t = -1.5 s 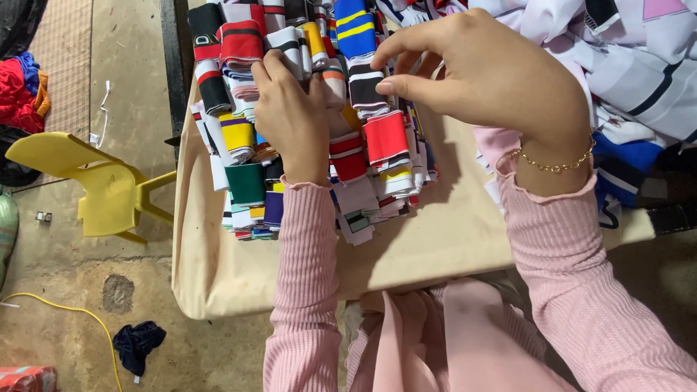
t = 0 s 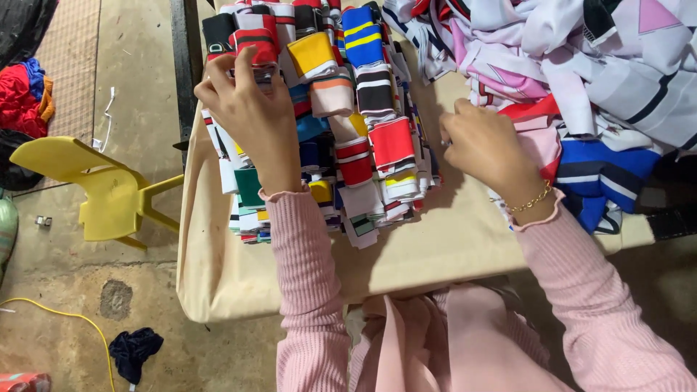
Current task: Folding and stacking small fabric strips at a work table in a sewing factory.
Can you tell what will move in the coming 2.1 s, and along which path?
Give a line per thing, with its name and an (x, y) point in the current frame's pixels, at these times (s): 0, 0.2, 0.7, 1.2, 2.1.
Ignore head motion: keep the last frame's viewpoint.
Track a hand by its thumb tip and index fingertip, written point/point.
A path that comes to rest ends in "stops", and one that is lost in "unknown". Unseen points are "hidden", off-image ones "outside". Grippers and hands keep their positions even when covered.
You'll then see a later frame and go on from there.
red folded fabric strip bundle with black stripe: (254, 46) (254, 49) (254, 57) (442, 140) (448, 174)
left hand: (268, 74)/(253, 52) (274, 75)/(250, 60) (260, 94)/(233, 87) (426, 170)/(442, 162) (439, 182)/(431, 155)
right hand: (463, 144)/(454, 138) (460, 175)/(452, 169) (440, 146)/(441, 148) (444, 153)/(432, 125) (452, 181)/(441, 168)

